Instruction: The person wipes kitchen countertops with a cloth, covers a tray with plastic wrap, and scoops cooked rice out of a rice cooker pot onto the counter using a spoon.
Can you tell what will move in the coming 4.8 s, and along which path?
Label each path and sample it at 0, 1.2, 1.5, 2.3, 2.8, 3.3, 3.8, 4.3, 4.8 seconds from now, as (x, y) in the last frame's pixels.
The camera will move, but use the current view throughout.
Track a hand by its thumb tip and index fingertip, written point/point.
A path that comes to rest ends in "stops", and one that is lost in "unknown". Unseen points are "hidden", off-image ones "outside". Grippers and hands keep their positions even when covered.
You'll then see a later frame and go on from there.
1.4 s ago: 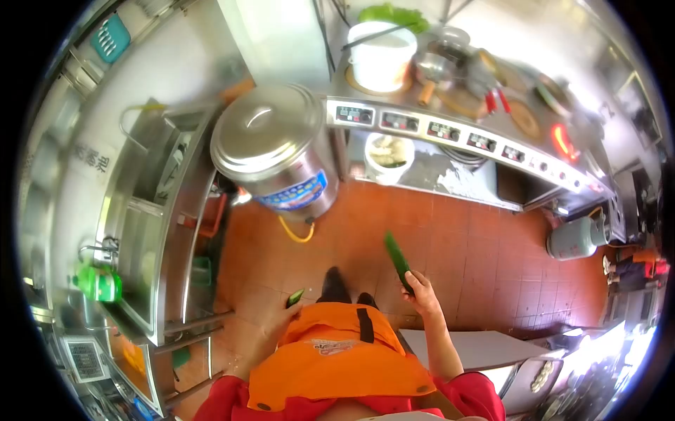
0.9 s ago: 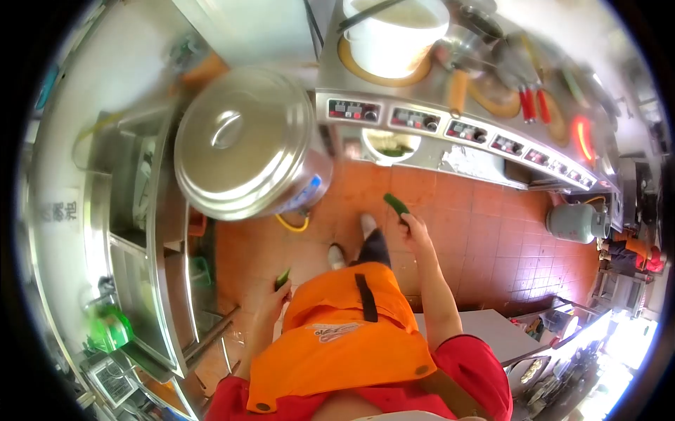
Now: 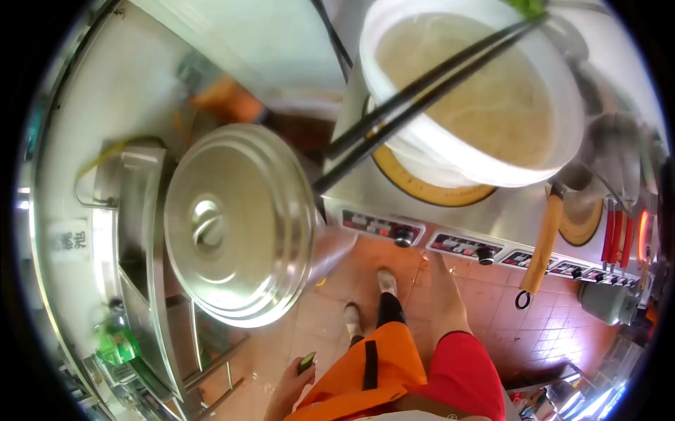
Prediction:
short cucumber piece: (306, 363) (399, 346) (406, 354) outside outside outside outside stops
left hand: (314, 368)/(313, 366) (392, 362)/(400, 331) (373, 373)/(378, 350) (356, 419)/(341, 413) outside outside outside outside outside
right hand: (427, 232)/(427, 231) (402, 361)/(391, 346) (409, 367)/(398, 350) outside outside outside outside outside outside

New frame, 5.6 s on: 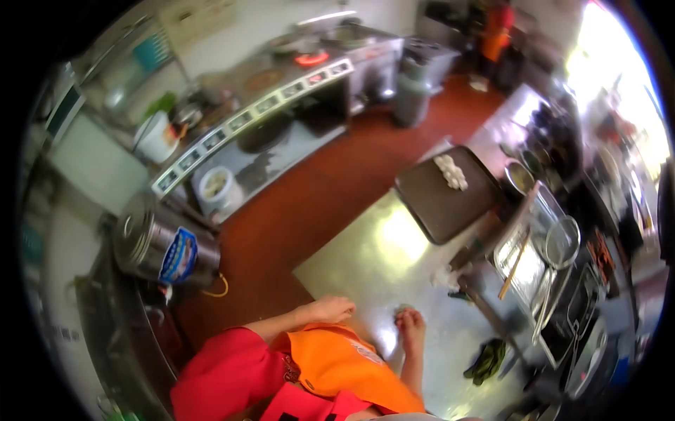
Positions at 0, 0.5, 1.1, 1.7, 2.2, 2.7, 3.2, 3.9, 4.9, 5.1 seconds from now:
bunch of white wontons: (451, 172) (451, 172) (451, 172) (448, 170) (452, 173) (450, 174) (417, 110) (312, 44) hidden hidden
left hand: (350, 314)/(352, 311) (274, 252)/(271, 257) (296, 145)/(303, 142) (429, 160)/(455, 154) (441, 159)/(464, 159) (442, 166)/(456, 168) (403, 103)/(413, 102) (313, 45)/(309, 41) (200, 96)/(203, 97) (199, 99)/(203, 100)
right hand: (406, 312)/(405, 311) (336, 232)/(337, 230) (373, 216)/(376, 217) (442, 173)/(463, 162) (448, 172)/(468, 164) (447, 165)/(464, 162) (407, 102)/(418, 94) (316, 44)/(309, 39) (311, 26)/(311, 29) (289, 35)/(289, 38)

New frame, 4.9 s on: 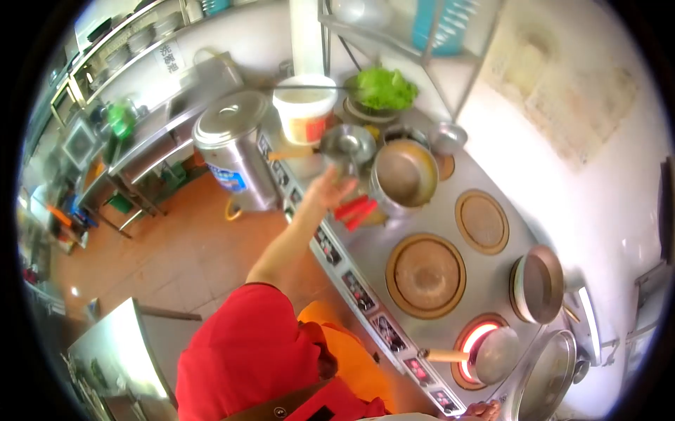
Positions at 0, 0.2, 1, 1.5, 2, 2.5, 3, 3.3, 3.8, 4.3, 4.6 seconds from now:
long-handled slotted metal ladle: hidden (343, 137) (346, 112) (472, 238) (509, 370) (492, 373) (503, 376) (501, 356) (495, 376) (515, 374) (527, 372)
left hand: (332, 163)/(342, 168) (352, 158)/(359, 166) (338, 204)/(342, 207) (399, 343)/(402, 333) (436, 367)/(456, 349) (436, 361)/(458, 349) (437, 359)/(459, 347) (437, 358)/(459, 346) (450, 360)/(470, 360) (431, 360)/(458, 350) (401, 375)/(409, 370)
right hand: (499, 408)/(488, 407) (456, 377)/(452, 372) (358, 265)/(373, 256) (404, 345)/(411, 333) (474, 412)/(482, 406) (466, 409)/(471, 401) (471, 420)/(480, 413) (471, 401)/(483, 392) outside (466, 416)/(479, 412) (458, 420)/(462, 413)

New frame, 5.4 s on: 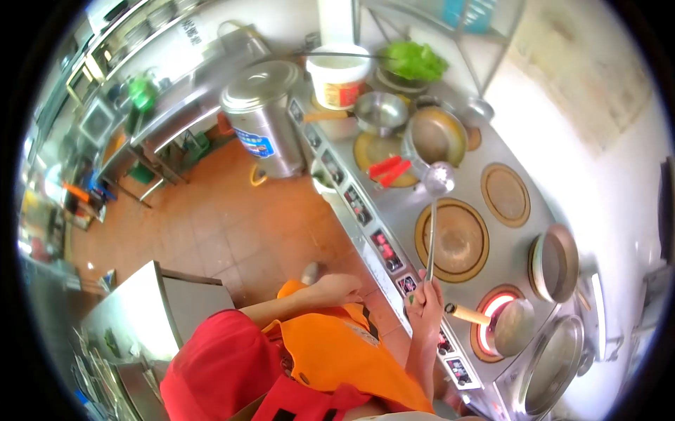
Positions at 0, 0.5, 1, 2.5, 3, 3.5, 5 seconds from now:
long-handled slotted metal ladle: (439, 179) (412, 135) (365, 95) hidden hidden hidden hidden
left hand: (360, 299)/(350, 295) (264, 210)/(263, 210) (255, 151)/(255, 152) (307, 62)/(316, 56) (268, 81)/(275, 82) (252, 88)/(255, 89) (243, 178)/(244, 175)
right hand: (428, 283)/(423, 273) (427, 175)/(412, 169) (325, 127)/(324, 132) (341, 63)/(343, 69) (350, 36)/(351, 39) outside (211, 239)/(215, 242)

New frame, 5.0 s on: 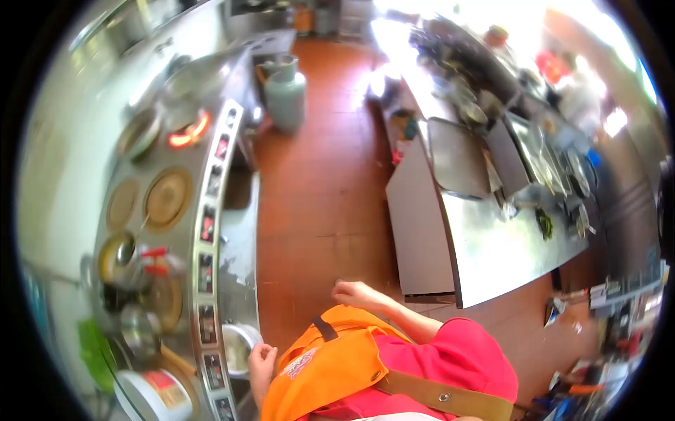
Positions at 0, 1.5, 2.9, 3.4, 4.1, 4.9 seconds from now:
dark brown rectangular tray: (459, 158) (464, 139) (498, 231) (503, 210) (479, 175) (462, 163)
left hand: (275, 349)/(272, 352) (364, 138)/(363, 139) (480, 168)/(477, 168) (485, 167)/(482, 168) (488, 171)/(486, 173) (495, 222)/(501, 225)
right hand: (337, 297)/(336, 295) (475, 183)/(473, 183) (511, 294)/(509, 294) (522, 259)/(522, 260) (501, 206)/(501, 210) (430, 292)/(427, 291)

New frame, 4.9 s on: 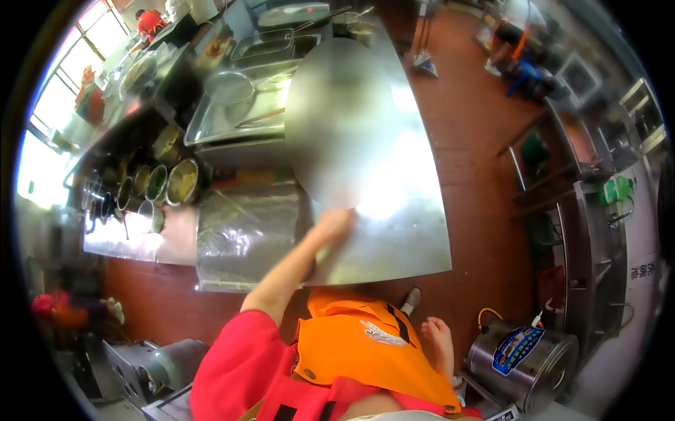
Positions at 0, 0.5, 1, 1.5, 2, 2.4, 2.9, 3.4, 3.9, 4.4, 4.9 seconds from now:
green cloth: (355, 89) (355, 89) (355, 89) (355, 89) (353, 87) (349, 90) (352, 91) (356, 92) (389, 74) (415, 52) (380, 72)
left hand: (356, 219)/(359, 205) (447, 237)/(438, 237) (396, 119)/(384, 105) (396, 99)/(380, 88) (374, 85)/(358, 82) (361, 87)/(350, 81) unknown
right hand: (429, 321)/(426, 319) (508, 316)/(506, 316) (535, 236)/(533, 237) (508, 150)/(506, 151) (444, 83)/(441, 84) (420, 90)/(417, 91) unknown

